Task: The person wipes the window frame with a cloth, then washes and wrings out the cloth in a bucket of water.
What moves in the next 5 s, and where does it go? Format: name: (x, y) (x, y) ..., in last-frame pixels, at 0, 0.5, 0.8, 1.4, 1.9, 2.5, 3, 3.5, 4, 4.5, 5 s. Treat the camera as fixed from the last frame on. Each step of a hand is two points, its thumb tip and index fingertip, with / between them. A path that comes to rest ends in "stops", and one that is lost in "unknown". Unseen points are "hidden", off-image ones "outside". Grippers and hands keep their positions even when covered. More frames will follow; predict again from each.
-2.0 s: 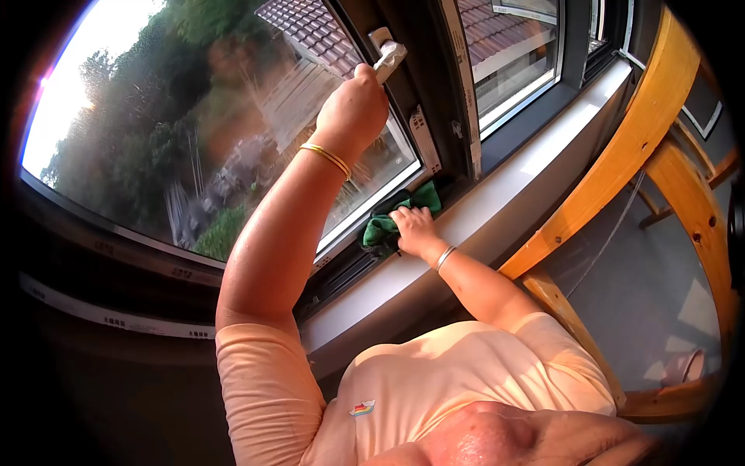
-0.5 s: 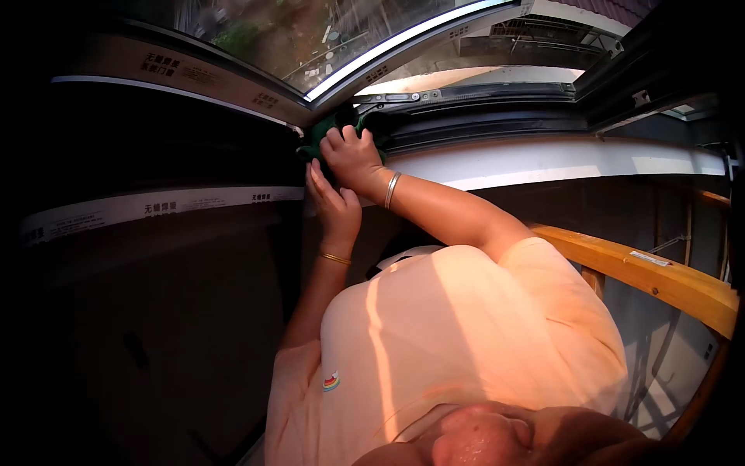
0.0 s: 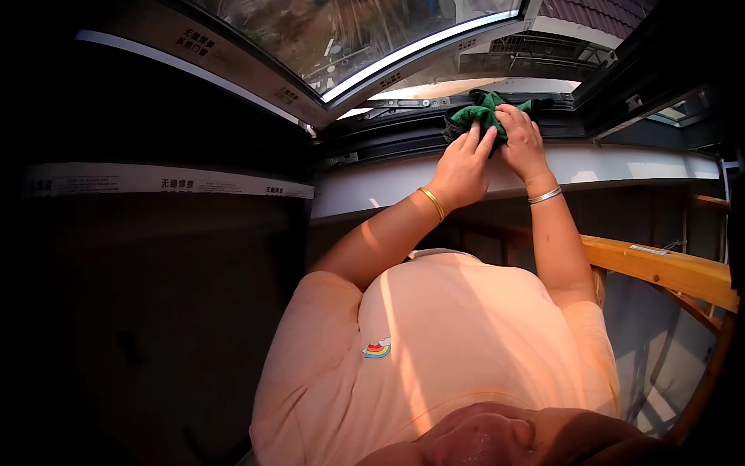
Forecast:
green and grey cleaning cloth: (480, 115) (525, 112) (443, 116) (457, 94) (439, 92) (439, 89) (430, 91) (446, 89) (462, 84) (434, 96) (328, 124)
glass casement window sash: (349, 35) (349, 35) (349, 35) (349, 35) outside outside (329, 57) stops
left hand: (481, 170)/(492, 128) (512, 160)/(527, 131) (424, 169)/(430, 138) (437, 46)/(445, 7) unknown
right hand: (503, 136)/(497, 114) (546, 135)/(544, 111) (470, 128)/(461, 104) (443, 108)/(441, 88) (447, 107)/(448, 90) (447, 108)/(447, 84) (446, 104)/(447, 90) (450, 107)/(454, 74) (487, 89)/(475, 74) (460, 97)/(443, 89) (345, 129)/(328, 124)

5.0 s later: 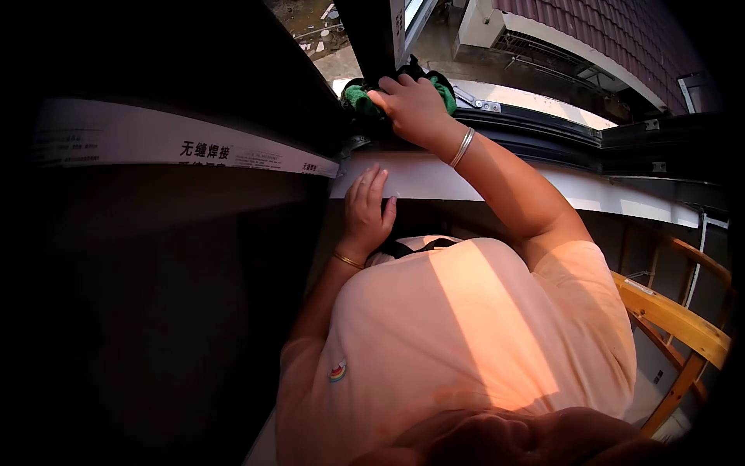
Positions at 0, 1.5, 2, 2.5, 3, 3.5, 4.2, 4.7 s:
green and grey cleaning cloth: (378, 98) (367, 99) (337, 17) (364, 97) (389, 105) (414, 92) outside (376, 98)
left hand: (392, 199)/(386, 171) (358, 242)/(351, 223) (352, 250)/(341, 233) (359, 254)/(351, 238) (351, 249)/(343, 232) (367, 219)/(361, 202) (348, 211)/(344, 201) (377, 190)/(359, 164)
right hand: (396, 109)/(378, 98) (398, 101)/(376, 85) (364, 37)/outside (393, 99)/(381, 80) (414, 63)/(406, 44) (452, 8)/(442, 15) unknown

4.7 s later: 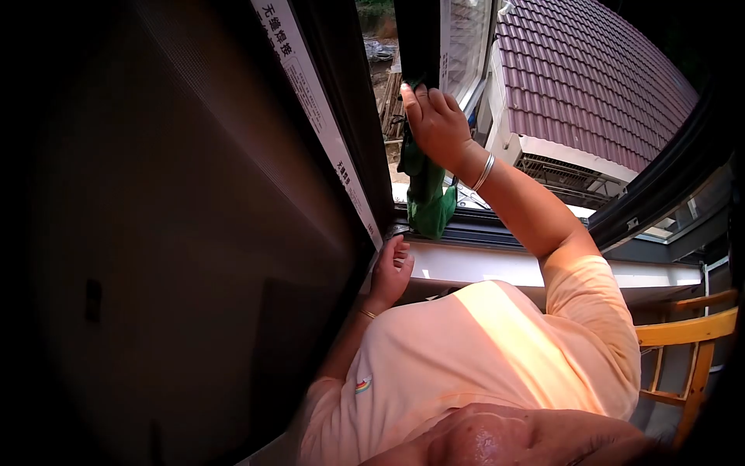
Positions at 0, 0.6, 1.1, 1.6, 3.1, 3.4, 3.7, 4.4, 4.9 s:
green and grey cleaning cloth: (426, 181) (427, 141) (421, 203) (419, 216) (441, 196) (394, 193) (365, 143) (435, 210) (434, 205)
left hand: (412, 259)/(401, 238) (441, 206)/(422, 187) (439, 218)/(436, 198) (444, 221)/(432, 196) (446, 230)/(434, 201) (447, 230)/(443, 200) (443, 190)/(427, 175) (444, 214)/(432, 195) (437, 221)/(429, 203)
right hand: (418, 113)/(408, 87) (420, 65)/(402, 52) (418, 182)/(408, 172) (397, 201)/(391, 200) (388, 192)/(381, 183) (389, 142)/(375, 121) (323, 30)/outside (388, 222)/(384, 218) (390, 201)/(382, 190)

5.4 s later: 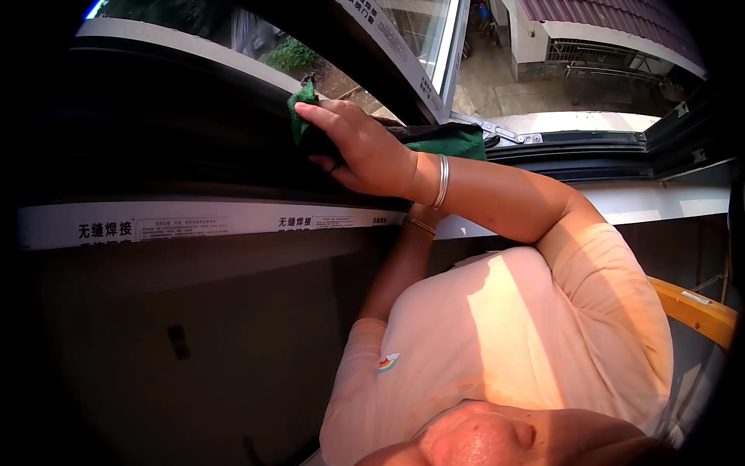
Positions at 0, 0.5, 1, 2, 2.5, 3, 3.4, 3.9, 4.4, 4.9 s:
green and grey cleaning cloth: (402, 135) (439, 174) (464, 152) (474, 149) (465, 179) (481, 162) (486, 162) stops
left hand: (462, 178)/(452, 157) (488, 176)/(489, 157) (467, 200)/(457, 180) (468, 178)/(479, 176) (487, 177)/(502, 175) (482, 192)/(491, 190) (473, 193)/(487, 191) (472, 193)/(487, 191) (474, 197)/(491, 193) (478, 196)/(492, 193)
right hand: (319, 160)/(298, 108) (427, 150)/(419, 141) (400, 154)/(401, 154) (414, 160)/(414, 159) (421, 162)/(410, 160) (423, 198)/(415, 196) (426, 197)/(423, 192) (417, 194)/(417, 192) (420, 202)/(415, 199) (431, 193)/(422, 189)

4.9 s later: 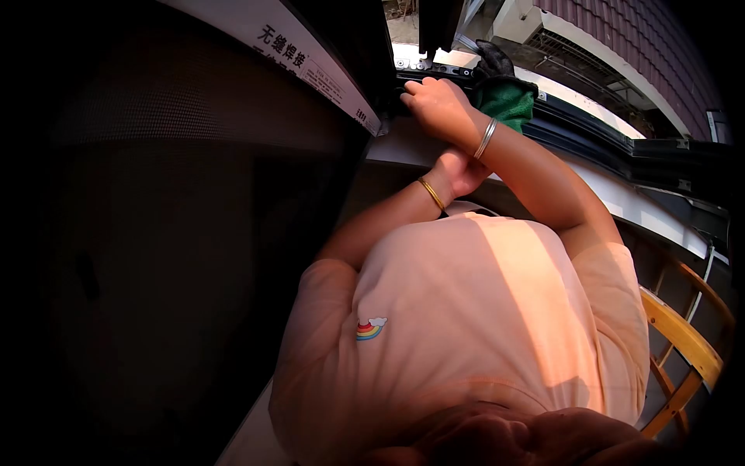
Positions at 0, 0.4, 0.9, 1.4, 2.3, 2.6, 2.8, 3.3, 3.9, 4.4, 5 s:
green and grey cleaning cloth: (501, 99) (501, 99) (502, 95) (504, 92) (496, 91) (505, 96) (509, 93) (513, 102) (511, 112) (505, 113) (514, 106)
left hand: (476, 126)/(491, 128) (478, 128)/(492, 130) (476, 131)/(490, 132) (480, 132)/(493, 135) (467, 127)/(481, 128) (483, 134)/(496, 135) (494, 135)/(508, 140) (503, 143)/(512, 146) (502, 141)/(517, 151) (499, 135)/(521, 151) (512, 141)/(523, 143)
right hand: (420, 108)/(409, 100) (402, 112)/(390, 107) (429, 113)/(412, 109) (435, 111)/(415, 104) (409, 100)/(403, 95) (440, 112)/(423, 105) (448, 110)/(432, 104) (446, 128)/(432, 121) (435, 131)/(412, 116) (412, 124)/(390, 111) (469, 132)/(469, 127)

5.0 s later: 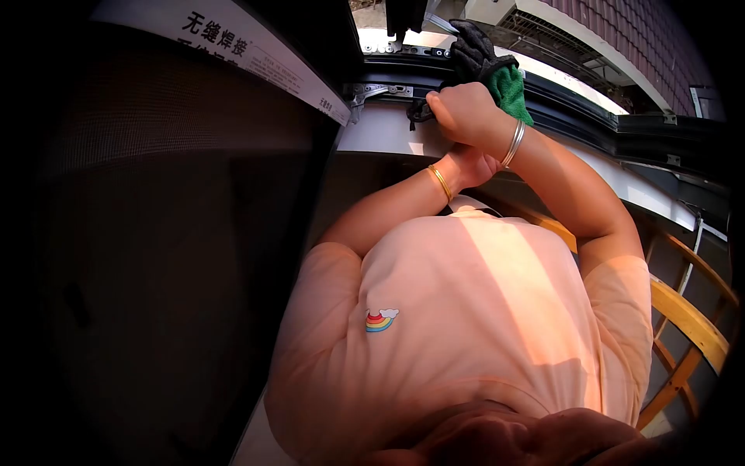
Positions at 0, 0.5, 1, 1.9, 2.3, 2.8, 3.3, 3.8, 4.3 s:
green and grey cleaning cloth: (495, 85) (493, 80) (502, 82) (497, 76) (490, 82) (487, 82) (503, 82) (620, 135) (548, 161)
left hand: (494, 122)/(506, 123) (496, 118)/(508, 120) (500, 114)/(512, 121) (488, 112)/(505, 116) (504, 144)/(512, 130) (506, 146)/(512, 140) (514, 121)/(525, 123) (513, 81)/(550, 107) (498, 111)/(532, 115)
right hand: (447, 115)/(446, 110) (409, 100)/(392, 86) (444, 101)/(433, 94) (415, 90)/(421, 87) (383, 95)/(382, 87) (378, 86)/(376, 81) (465, 79)/(473, 82) unknown

